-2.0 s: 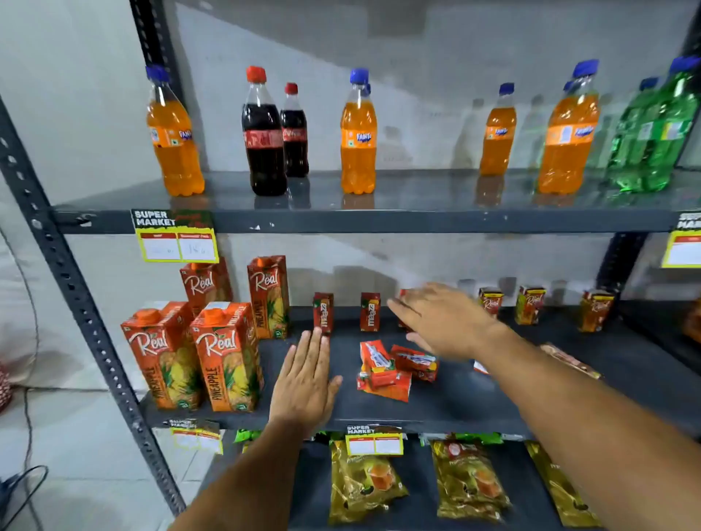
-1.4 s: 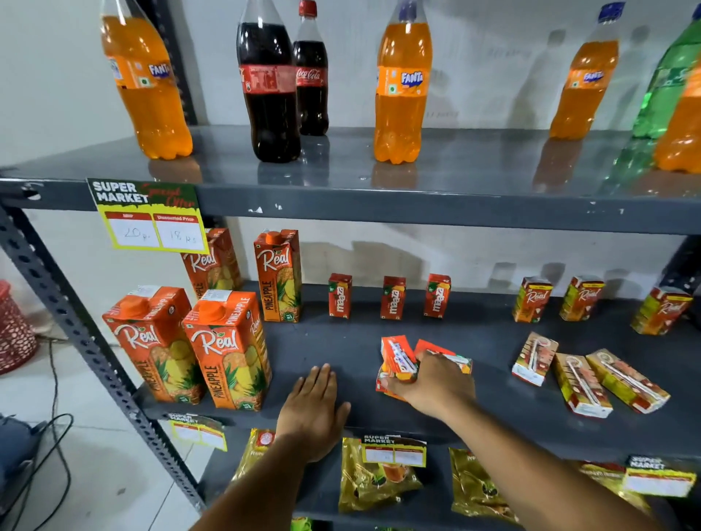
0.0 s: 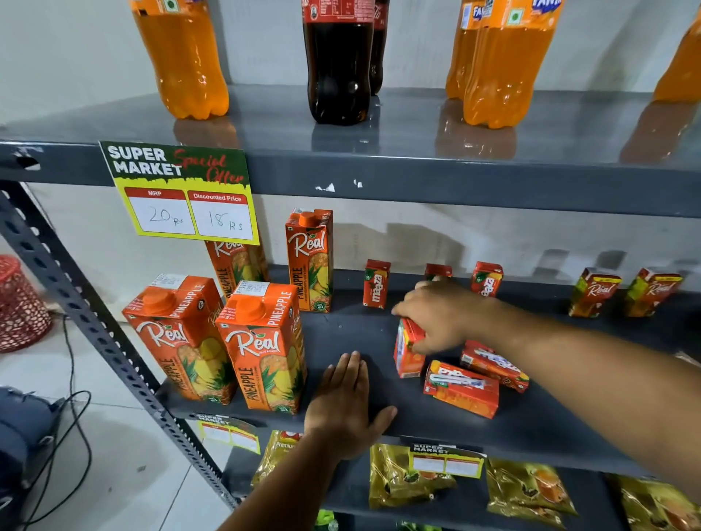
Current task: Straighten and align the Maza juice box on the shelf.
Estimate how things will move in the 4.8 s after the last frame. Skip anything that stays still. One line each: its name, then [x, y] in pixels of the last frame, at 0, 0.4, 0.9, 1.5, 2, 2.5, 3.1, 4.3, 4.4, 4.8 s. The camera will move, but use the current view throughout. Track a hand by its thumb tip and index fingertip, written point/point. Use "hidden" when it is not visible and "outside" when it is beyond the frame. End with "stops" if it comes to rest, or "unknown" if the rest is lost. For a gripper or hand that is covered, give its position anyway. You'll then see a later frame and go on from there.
small red Maaza juice box: [495, 366] [495, 366] [493, 361] [495, 343] [505, 351] stops
small red Maaza juice box: [461, 389] [461, 389] [461, 389] [461, 389] [461, 389] [461, 389] [444, 381] [455, 365] [455, 368] [457, 360]
left hand: [392, 406]/[361, 353] [392, 407]/[359, 354] [391, 404]/[360, 353] [393, 406]/[361, 354] [393, 406]/[360, 355] [392, 405]/[360, 355] [392, 406]/[361, 355] [393, 407]/[360, 355] [392, 407]/[360, 356] [418, 442]/[397, 384]
right hand: [412, 348]/[399, 314] [370, 322]/[413, 324] [516, 390]/[513, 363] [514, 326]/[486, 319] [499, 340]/[504, 313] [451, 384]/[454, 342] [442, 390]/[444, 337] [469, 348]/[455, 344] [464, 342]/[455, 348] [548, 303]/[522, 265]

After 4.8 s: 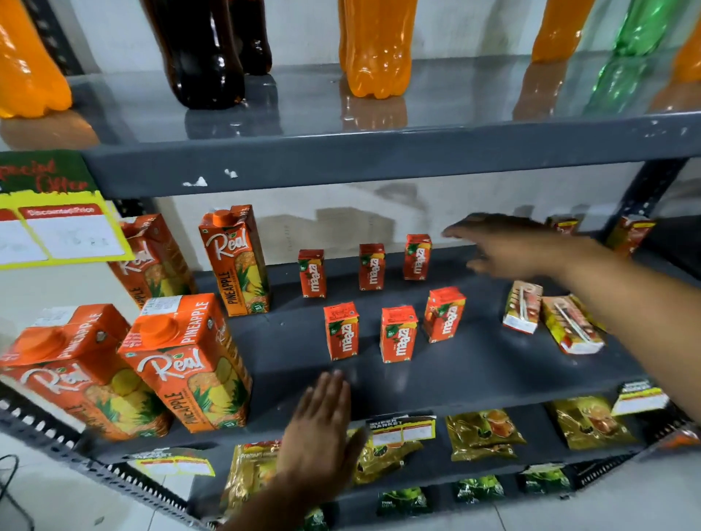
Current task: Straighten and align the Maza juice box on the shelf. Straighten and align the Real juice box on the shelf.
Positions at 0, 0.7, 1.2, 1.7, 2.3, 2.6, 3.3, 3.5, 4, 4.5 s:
small Real juice box: [522, 307] [553, 315] [538, 291] [530, 296] [528, 303] [522, 301] stops
small Real juice box: [571, 324] [571, 324] [571, 324] [571, 324] [571, 324] [571, 324] [561, 296] [557, 298] [562, 302] [563, 296]
small Real juice box: [592, 314] [592, 314] [592, 314] [592, 314] [592, 314] [592, 314] [592, 314] [592, 314] [592, 314] [609, 312]
left hand: [369, 422]/[344, 370] [509, 369]/[481, 334] stops
right hand: [469, 264]/[442, 232] [532, 311]/[516, 313] [503, 295]/[525, 275] [507, 285]/[523, 278] [556, 279]/[520, 261] [563, 325]/[598, 325] [574, 292]/[551, 277] [578, 280]/[543, 271] [553, 276]/[559, 260] [621, 338]/[631, 322]

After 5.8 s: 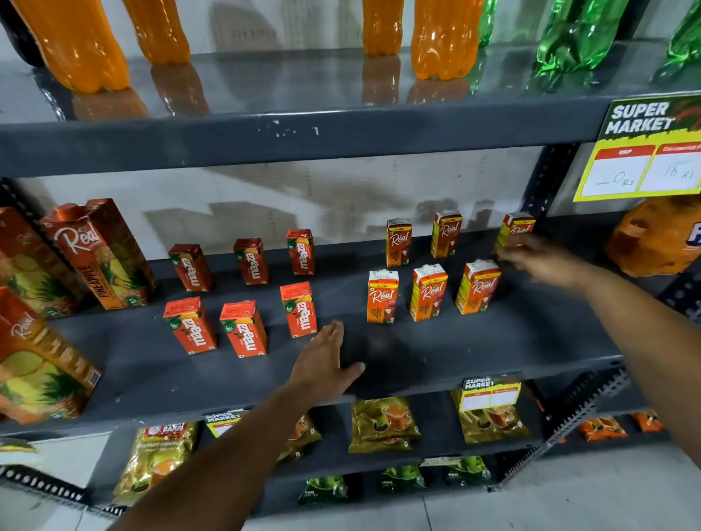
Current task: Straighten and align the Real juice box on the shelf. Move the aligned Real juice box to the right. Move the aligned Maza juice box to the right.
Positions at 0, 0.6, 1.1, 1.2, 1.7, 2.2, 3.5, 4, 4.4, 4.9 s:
small red Maaza juice box: [191, 325] [191, 325] [191, 325] [191, 325] [191, 325] [191, 325] [191, 325] [209, 332] [208, 339] [192, 368]
small red Maaza juice box: [299, 309] [299, 309] [299, 309] [299, 309] [299, 309] [299, 309] [299, 309] [288, 322] [277, 331] [268, 363]
small red Maaza juice box: [243, 328] [243, 328] [243, 328] [243, 328] [243, 328] [243, 328] [243, 328] [249, 328] [239, 336] [228, 366]
small Real juice box: [382, 297] [389, 293] [400, 295] [400, 294] [498, 329] [502, 332] hidden hidden hidden hidden
small Real juice box: [427, 292] [427, 292] [430, 294] [430, 294] [531, 329] [534, 332] hidden hidden hidden hidden
small Real juice box: [478, 287] [468, 286] [458, 286] [459, 288] [573, 322] [578, 326] hidden hidden hidden hidden
left hand: [363, 359]/[339, 317] [394, 317]/[381, 292] [420, 320]/[396, 296] [420, 321]/[397, 299] [519, 363]/[502, 334] [521, 361]/[487, 331] [201, 356]/[177, 305] [223, 356]/[219, 322] [227, 366]/[225, 330] [213, 398]/[215, 363]
right hand: [495, 249]/[499, 241] [460, 308]/[460, 290] [441, 322]/[434, 287] [440, 325]/[435, 286] [531, 363]/[528, 324] [543, 365]/[546, 339] [307, 338]/[311, 280] [276, 351]/[274, 325] [256, 371]/[248, 329] [234, 398]/[242, 369]

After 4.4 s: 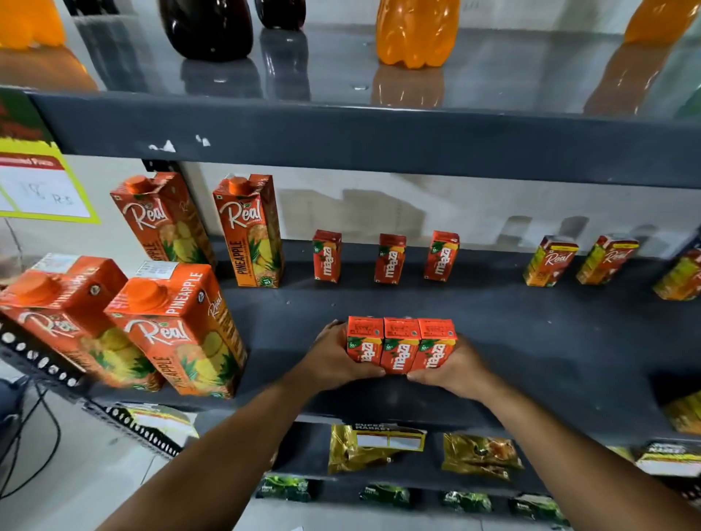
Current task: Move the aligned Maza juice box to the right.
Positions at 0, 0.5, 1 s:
small red Maaza juice box: [365, 342] [350, 371] [348, 373]
small red Maaza juice box: [435, 345] [426, 379] [426, 378]
small red Maaza juice box: [400, 345] [388, 376] [387, 377]
left hand: [386, 376]/[372, 332] [367, 407]/[363, 367] [372, 415]/[361, 367]
right hand: [406, 383]/[404, 338] [392, 412]/[396, 380] [393, 421]/[397, 378]

